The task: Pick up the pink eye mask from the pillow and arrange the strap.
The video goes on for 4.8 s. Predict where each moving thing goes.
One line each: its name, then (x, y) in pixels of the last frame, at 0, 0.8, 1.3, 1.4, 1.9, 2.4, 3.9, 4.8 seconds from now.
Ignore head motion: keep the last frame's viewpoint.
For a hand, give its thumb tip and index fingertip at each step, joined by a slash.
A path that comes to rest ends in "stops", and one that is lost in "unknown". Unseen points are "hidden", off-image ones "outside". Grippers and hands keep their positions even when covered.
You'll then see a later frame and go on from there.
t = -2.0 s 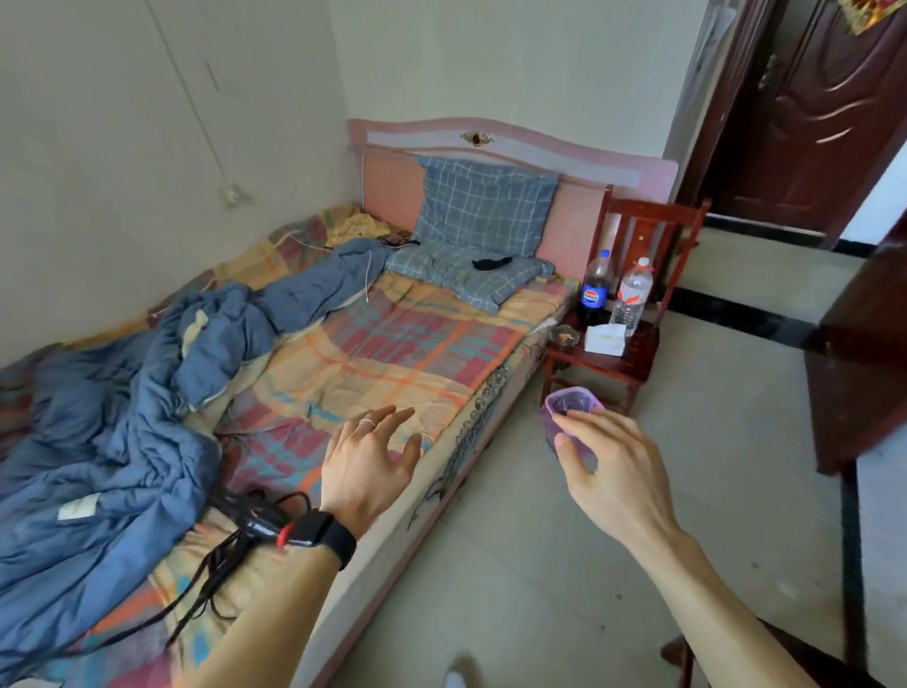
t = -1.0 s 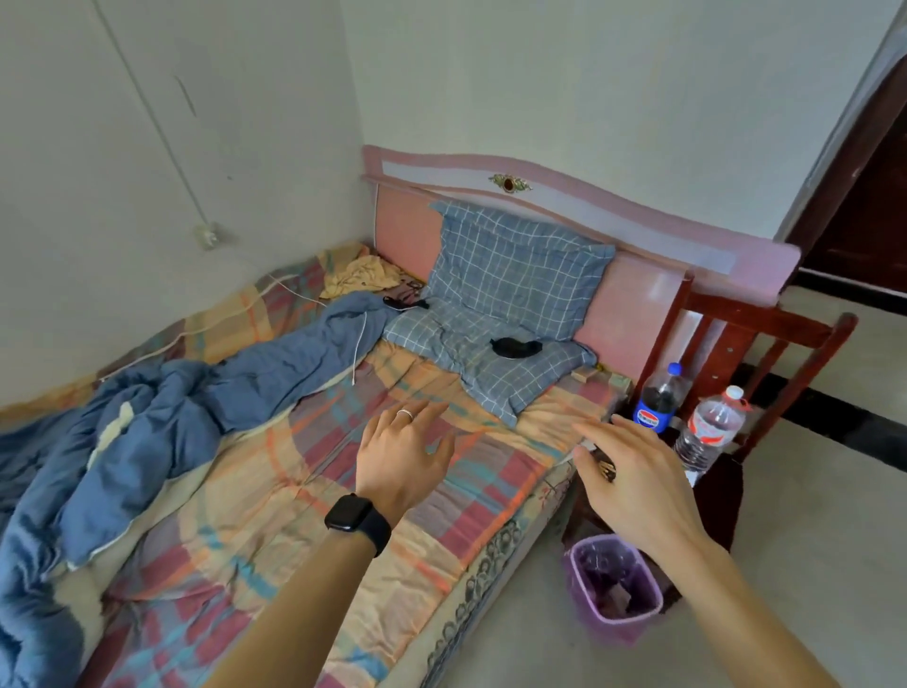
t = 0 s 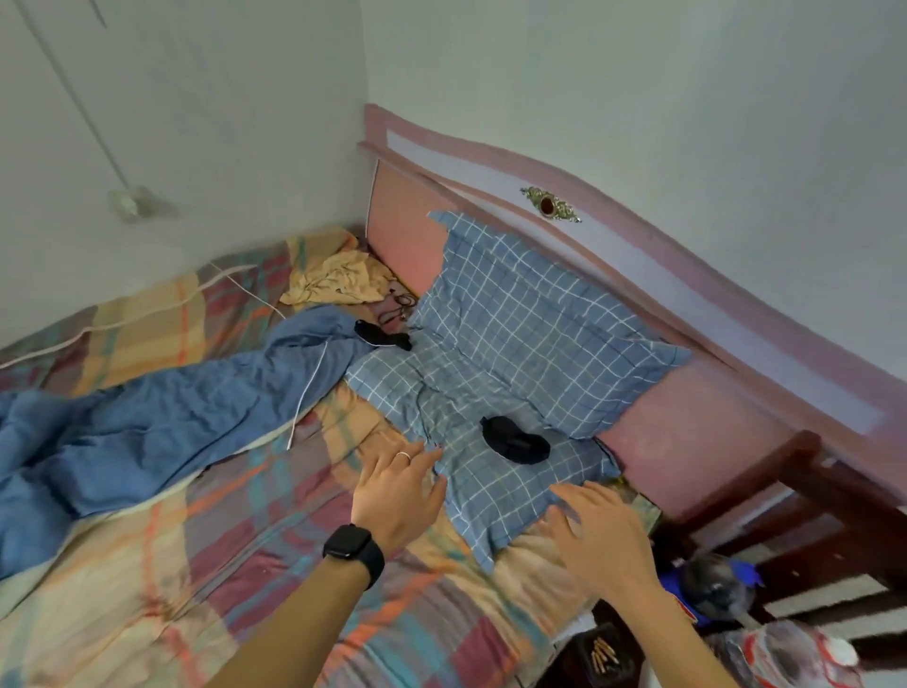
pink eye mask with black backing: (516, 441) (509, 436) (461, 434) (439, 454) (175, 504) (56, 558) (68, 508) (53, 603)
left hand: (443, 475)/(442, 447) (482, 478)/(475, 456) (465, 441)/(448, 422) (443, 443)/(429, 428) (151, 488)/(157, 501) (26, 543)/(32, 545) (52, 487)/(44, 499) (19, 624)/(53, 583)
right hand: (553, 508)/(551, 486) (509, 457)/(515, 437) (473, 437)/(464, 430) (443, 446)/(435, 436) (328, 481)/(325, 473) (246, 492)/(237, 481) (155, 490)/(137, 486) (104, 572)/(75, 580)

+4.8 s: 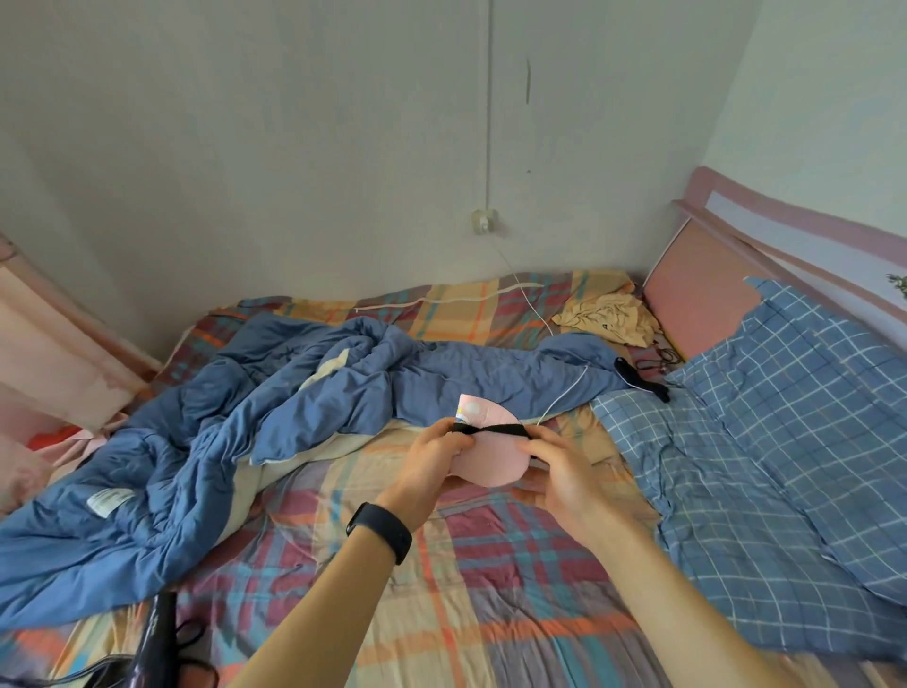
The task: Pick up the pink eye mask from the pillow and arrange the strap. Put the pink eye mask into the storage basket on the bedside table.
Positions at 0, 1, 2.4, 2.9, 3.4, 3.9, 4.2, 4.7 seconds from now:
pink eye mask with black backing: (490, 441) (297, 578) hidden outside outside outside outside hidden
left hand: (472, 443)/(482, 432) (256, 583)/(279, 591) unknown
right hand: (517, 439)/(501, 435) (315, 573)/(303, 571) unknown

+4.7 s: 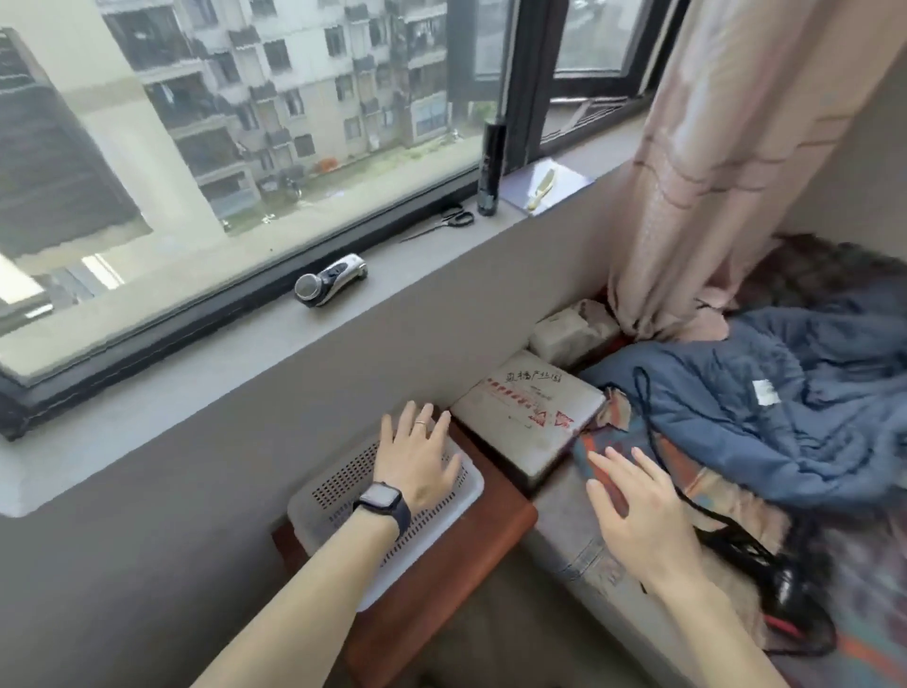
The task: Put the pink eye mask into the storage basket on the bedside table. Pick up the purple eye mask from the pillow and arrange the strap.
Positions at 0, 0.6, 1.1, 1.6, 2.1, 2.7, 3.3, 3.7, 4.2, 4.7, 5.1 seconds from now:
left hand: (461, 450)/(445, 408) outside unknown
right hand: (591, 486)/(590, 455) outside unknown

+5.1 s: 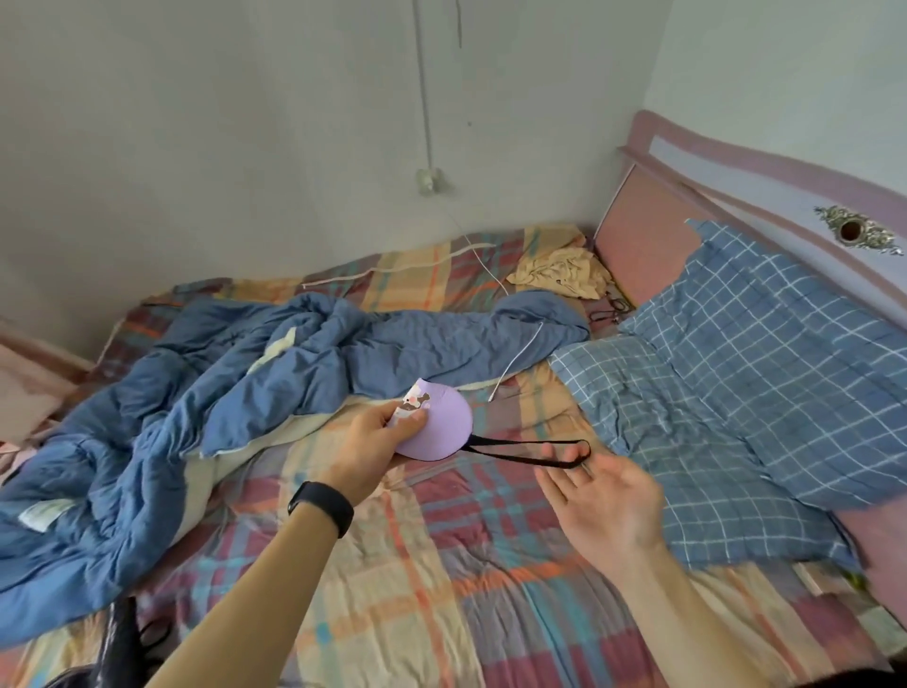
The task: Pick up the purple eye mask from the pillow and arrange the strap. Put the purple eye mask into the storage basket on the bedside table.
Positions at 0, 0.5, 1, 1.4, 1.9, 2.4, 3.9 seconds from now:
purple eye mask with black backing: (432, 421) (456, 464) (410, 452) (296, 572) outside hidden outside
left hand: (423, 412)/(431, 416) (465, 450)/(484, 432) (386, 449)/(384, 428) (256, 609)/(254, 590) outside unknown
right hand: (582, 461)/(579, 457) (464, 440)/(459, 432) (437, 474)/(452, 499) (340, 576)/(335, 589) outside unknown

